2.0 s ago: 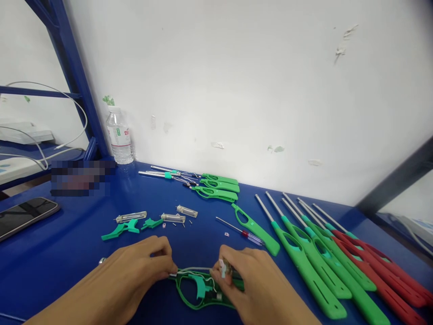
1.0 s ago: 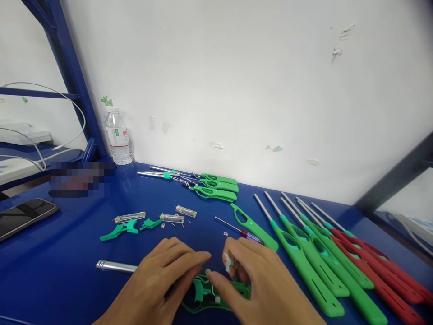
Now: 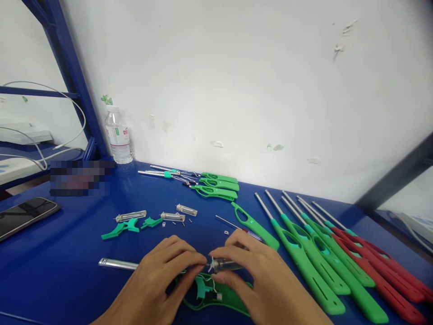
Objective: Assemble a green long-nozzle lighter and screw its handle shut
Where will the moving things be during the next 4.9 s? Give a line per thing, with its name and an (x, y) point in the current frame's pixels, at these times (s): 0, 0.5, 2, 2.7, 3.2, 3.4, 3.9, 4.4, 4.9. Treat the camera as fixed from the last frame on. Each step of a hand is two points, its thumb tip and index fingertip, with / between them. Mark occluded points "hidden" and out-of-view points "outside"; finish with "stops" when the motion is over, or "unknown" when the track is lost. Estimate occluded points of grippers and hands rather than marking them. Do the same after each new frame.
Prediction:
clear lighter fuel tank: (225, 265) (225, 265) (223, 270) (230, 270) (225, 272) (225, 272) (225, 273) (234, 273) (235, 276)
left hand: (195, 260)/(211, 261) (195, 260)/(210, 265) (193, 260)/(210, 269) (196, 264)/(209, 274) (196, 261)/(206, 276) (196, 262)/(207, 277) (194, 264)/(206, 280) (196, 272)/(215, 269) (205, 286)/(211, 284)
right hand: (220, 272)/(204, 262) (220, 269)/(204, 262) (216, 276)/(202, 268) (222, 276)/(213, 272) (220, 274)/(211, 274) (220, 273)/(211, 275) (218, 274)/(209, 279) (228, 271)/(217, 275) (228, 280)/(221, 282)

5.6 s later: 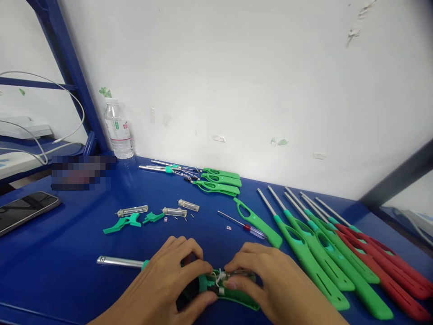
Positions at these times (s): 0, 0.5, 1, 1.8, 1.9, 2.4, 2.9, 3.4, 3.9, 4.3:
left hand: (203, 280)/(212, 275) (202, 278)/(210, 269) (201, 281)/(217, 282) (203, 279)/(215, 282) (203, 278)/(215, 280) (202, 280)/(213, 282) (202, 280)/(212, 282) (201, 279)/(212, 281) (202, 280)/(214, 275) (201, 277)/(217, 260)
right hand: (229, 279)/(221, 279) (229, 282)/(221, 280) (229, 280)/(220, 279) (228, 278)/(219, 282) (227, 278)/(220, 286) (232, 274)/(220, 284) (234, 283)/(230, 297) (237, 278)/(231, 298) (262, 234)/(245, 234) (271, 234)/(257, 224)

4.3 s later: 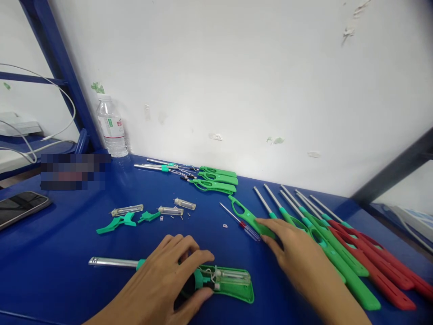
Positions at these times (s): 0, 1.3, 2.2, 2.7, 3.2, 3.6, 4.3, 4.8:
green long-nozzle lighter: (198, 279) (190, 281) (189, 278) (188, 279) (189, 280) (190, 278) (201, 274) (206, 265)
green handle cover half: (253, 220) (223, 266) (214, 279) (213, 279) (214, 281) (214, 280) (228, 288) (237, 282)
left hand: (197, 276)/(213, 258) (158, 246)/(190, 242) (166, 261)/(181, 268) (167, 258)/(181, 271) (163, 261)/(182, 268) (166, 260)/(178, 274) (177, 256)/(198, 262) (179, 247)/(192, 243)

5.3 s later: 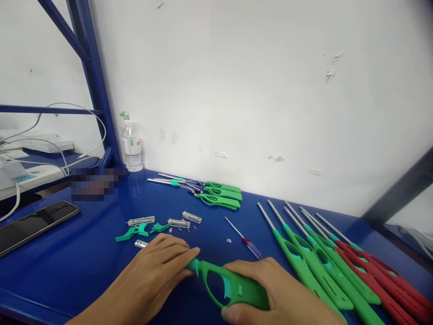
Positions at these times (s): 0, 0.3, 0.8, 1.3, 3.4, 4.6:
green long-nozzle lighter: (210, 278) (208, 283) (213, 297) (207, 277) (199, 275) (199, 274)
green handle cover half: (236, 289) (234, 294) (239, 304) hidden hidden hidden
left hand: (190, 262)/(206, 251) (191, 268)/(203, 260) (187, 281)/(207, 271) (183, 282)/(200, 266) (194, 287)/(207, 260) (199, 282)/(209, 259)
right hand: (226, 317)/(219, 293) (218, 322)/(224, 311) (220, 323)/(227, 308) (233, 289)/(228, 268) (195, 237)/(200, 229) (251, 277)/(251, 293)

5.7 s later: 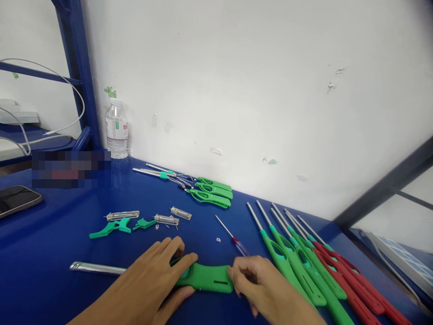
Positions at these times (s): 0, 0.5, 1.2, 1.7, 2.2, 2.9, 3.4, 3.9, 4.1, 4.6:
right hand: (223, 270)/(237, 295) (222, 268)/(236, 295) (221, 266)/(239, 294) (224, 265)/(236, 290) (225, 263)/(236, 292) (225, 265)/(236, 292) (224, 266)/(235, 292) (225, 262)/(235, 291) (228, 254)/(234, 286) (242, 248)/(249, 259)

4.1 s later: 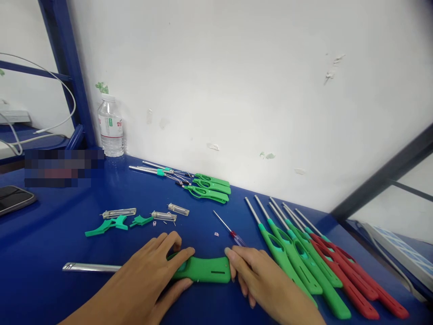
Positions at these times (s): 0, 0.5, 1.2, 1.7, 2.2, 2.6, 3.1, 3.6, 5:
small red and purple screwdriver: (231, 233) (233, 233) (255, 239) (246, 241) (245, 238) (237, 244) (233, 257) (239, 246) (239, 243)
right hand: (226, 248)/(232, 278) (240, 241)/(247, 252) (263, 213)/(259, 217) (251, 219)/(247, 221) (234, 231)/(234, 232) (224, 240)/(222, 234) (214, 258)/(210, 255) (222, 246)/(227, 243) (240, 228)/(228, 212)

